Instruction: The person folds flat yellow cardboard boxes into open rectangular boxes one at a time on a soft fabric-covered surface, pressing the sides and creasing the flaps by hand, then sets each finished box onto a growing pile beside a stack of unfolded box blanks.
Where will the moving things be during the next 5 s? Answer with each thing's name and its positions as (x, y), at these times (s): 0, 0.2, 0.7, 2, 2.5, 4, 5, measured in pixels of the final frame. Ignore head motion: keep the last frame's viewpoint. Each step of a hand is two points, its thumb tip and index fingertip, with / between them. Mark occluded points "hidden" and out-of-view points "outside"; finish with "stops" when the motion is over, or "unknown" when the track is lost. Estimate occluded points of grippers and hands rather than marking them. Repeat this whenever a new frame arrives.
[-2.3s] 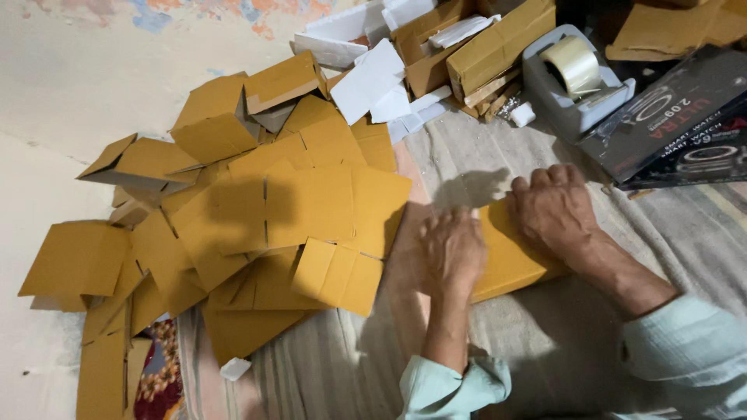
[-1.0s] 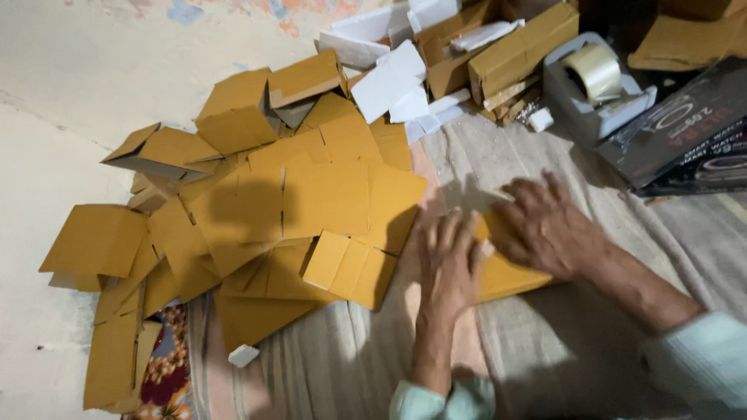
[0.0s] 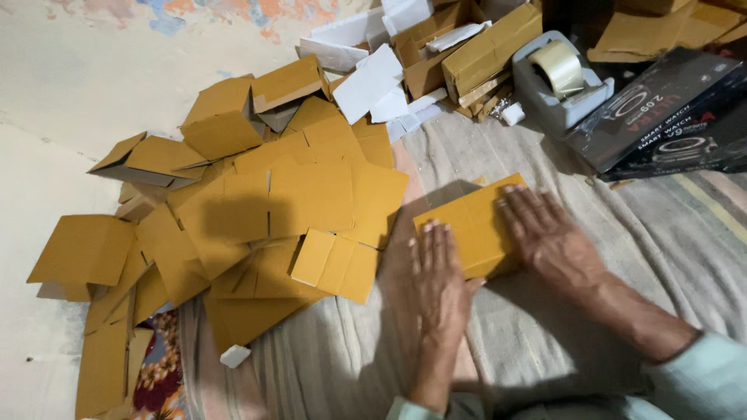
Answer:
left hand: (478, 281)/(442, 227) (465, 270)/(439, 223) (468, 250)/(453, 211) (477, 254)/(461, 214) (474, 274)/(444, 221) (463, 223)/(450, 197) (450, 204)/(443, 210)
right hand: (496, 267)/(493, 196) (510, 253)/(489, 210) (489, 265)/(470, 219) (500, 258)/(480, 212) (499, 263)/(482, 209) (479, 211)/(480, 179) (477, 204)/(486, 196)

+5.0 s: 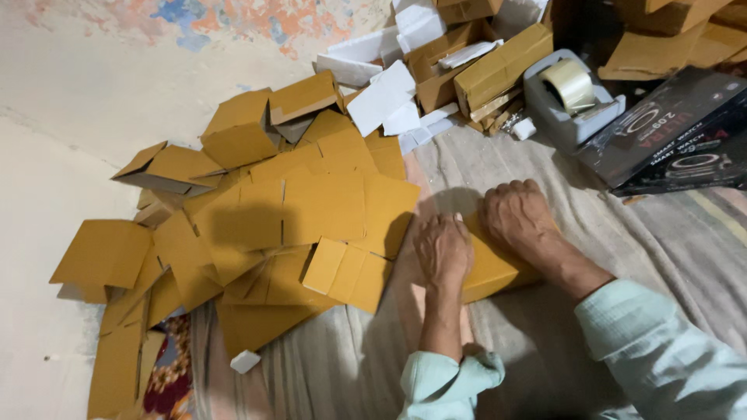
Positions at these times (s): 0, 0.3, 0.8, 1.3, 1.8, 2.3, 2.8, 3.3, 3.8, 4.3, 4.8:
yellow cardboard box: (493, 250) (492, 250) (493, 251) (496, 246) (494, 248) (498, 255) (502, 264) (514, 259) (503, 266) (505, 267) (496, 256)
left hand: (460, 216)/(453, 222) (463, 216)/(455, 224) (462, 212)/(454, 221) (484, 234)/(429, 209) (470, 238)/(434, 222) (469, 246)/(438, 228) (461, 251)/(443, 237) (477, 253)/(453, 231) (468, 250)/(455, 243) (476, 246)/(448, 229) (472, 258)/(441, 234)
right hand: (487, 217)/(496, 209) (485, 208)/(500, 205) (470, 207)/(501, 196) (501, 212)/(514, 183) (494, 230)/(518, 193) (501, 233)/(521, 198) (517, 240)/(533, 216) (495, 236)/(502, 200) (514, 235)/(530, 222) (496, 245)/(524, 213) (520, 243)/(534, 200)

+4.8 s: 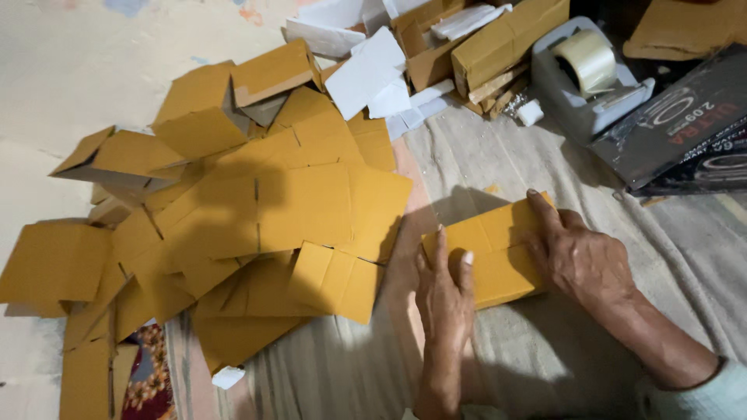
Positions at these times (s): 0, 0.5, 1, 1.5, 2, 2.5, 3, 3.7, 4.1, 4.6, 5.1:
left hand: (470, 256)/(437, 229) (467, 238)/(443, 221) (466, 241)/(442, 225) (473, 248)/(432, 223) (474, 256)/(450, 225) (476, 246)/(448, 218) (455, 255)/(443, 242) (471, 304)/(462, 283) (462, 277)/(414, 242) (479, 290)/(456, 263) (479, 234)/(470, 216)
right hand: (522, 239)/(538, 190) (512, 221)/(535, 198) (507, 225)/(534, 205) (498, 241)/(529, 193) (525, 244)/(521, 197) (523, 226)/(528, 187) (529, 231)/(551, 207) (556, 291)/(541, 260) (546, 251)/(564, 194) (524, 257)/(529, 225) (486, 254)/(481, 213)

